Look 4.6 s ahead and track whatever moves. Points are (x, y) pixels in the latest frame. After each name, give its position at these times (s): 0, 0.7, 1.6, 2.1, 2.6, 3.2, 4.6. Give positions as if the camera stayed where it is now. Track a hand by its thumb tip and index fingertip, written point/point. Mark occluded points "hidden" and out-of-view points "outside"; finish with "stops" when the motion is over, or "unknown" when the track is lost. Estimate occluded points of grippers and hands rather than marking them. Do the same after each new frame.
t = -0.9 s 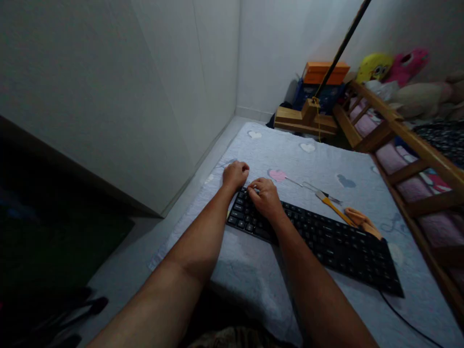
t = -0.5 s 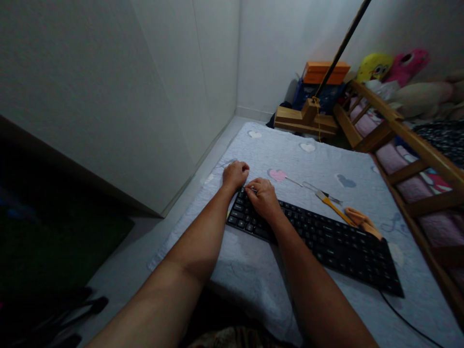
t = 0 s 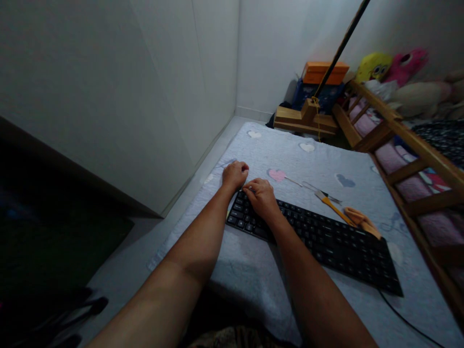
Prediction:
small cotton swab: (247, 188) (256, 187) (262, 191) (255, 191) (256, 193) (262, 194) (283, 201)
right hand: (244, 189)/(238, 190) (252, 187)/(246, 190) (258, 192)/(253, 193) (255, 191)/(249, 192) (254, 194)/(249, 196) (259, 194)/(254, 197) (280, 202)/(275, 204)

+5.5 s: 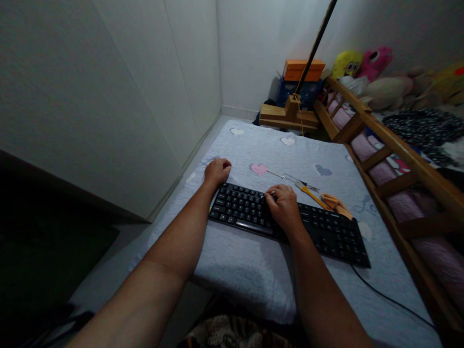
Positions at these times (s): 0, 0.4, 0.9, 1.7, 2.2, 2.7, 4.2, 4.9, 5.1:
small cotton swab: (270, 193) (274, 195) (278, 197) (285, 199) (285, 199) (284, 199) (294, 200) stops
right hand: (266, 194)/(262, 198) (270, 193)/(266, 198) (275, 197)/(270, 200) (282, 200)/(277, 203) (281, 200)/(277, 203) (279, 199)/(275, 202) (289, 199)/(285, 203) (293, 202)/(288, 207) (290, 203)/(285, 207)

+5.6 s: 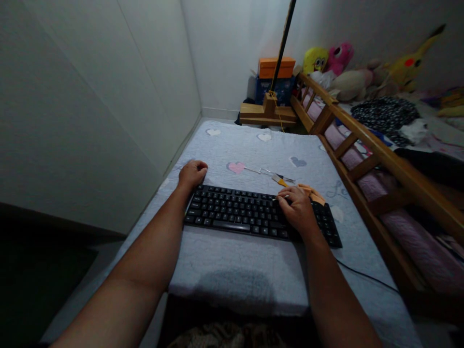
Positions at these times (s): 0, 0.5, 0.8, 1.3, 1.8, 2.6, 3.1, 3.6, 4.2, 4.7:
small cotton swab: (283, 196) (277, 198) (283, 197) (289, 197) (286, 198) (295, 196) stops
right hand: (278, 196)/(274, 202) (272, 197)/(268, 202) (279, 197)/(275, 202) (285, 196)/(283, 202) (281, 196)/(279, 202) (291, 196)/(288, 201) stops

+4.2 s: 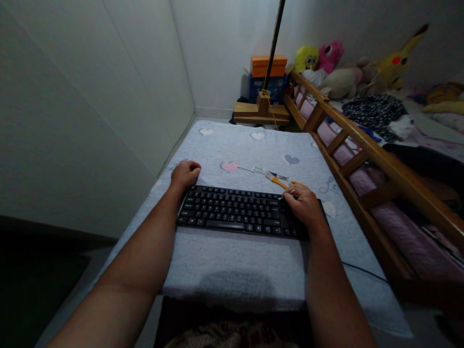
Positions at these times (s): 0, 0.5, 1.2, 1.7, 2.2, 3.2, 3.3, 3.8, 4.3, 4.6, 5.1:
small cotton swab: (288, 193) (289, 191) (290, 196) (294, 196) (295, 196) (305, 197) (306, 198) (306, 197) (304, 197) (300, 197) (295, 197)
right hand: (284, 193)/(283, 198) (285, 191)/(282, 195) (285, 197)/(282, 201) (289, 196)/(286, 201) (291, 197)/(287, 201) (302, 197)/(300, 201) (302, 196)/(299, 200) (302, 196)/(299, 200) (300, 197)/(298, 202) (295, 197)/(294, 202) (289, 197)/(286, 201)

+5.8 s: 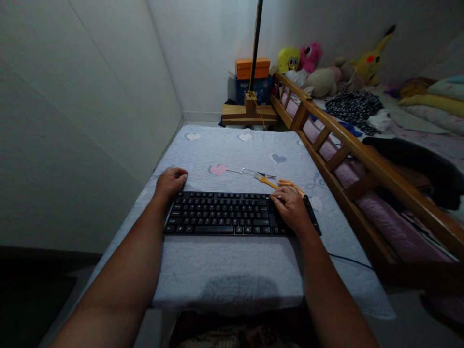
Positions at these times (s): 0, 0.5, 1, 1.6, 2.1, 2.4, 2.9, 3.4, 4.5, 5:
right hand: (272, 196)/(268, 200) (273, 194)/(269, 198) (273, 193)/(269, 196) (278, 194)/(274, 197) (279, 195)/(275, 199) (278, 197)/(276, 201) (279, 199)/(278, 205) (278, 197)/(276, 201) stops

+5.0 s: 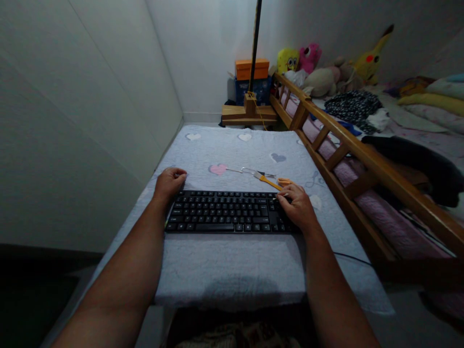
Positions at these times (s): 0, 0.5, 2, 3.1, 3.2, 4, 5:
small cotton swab: (281, 195) (283, 199) (288, 193) (290, 197) (289, 196) (286, 192) (279, 186)

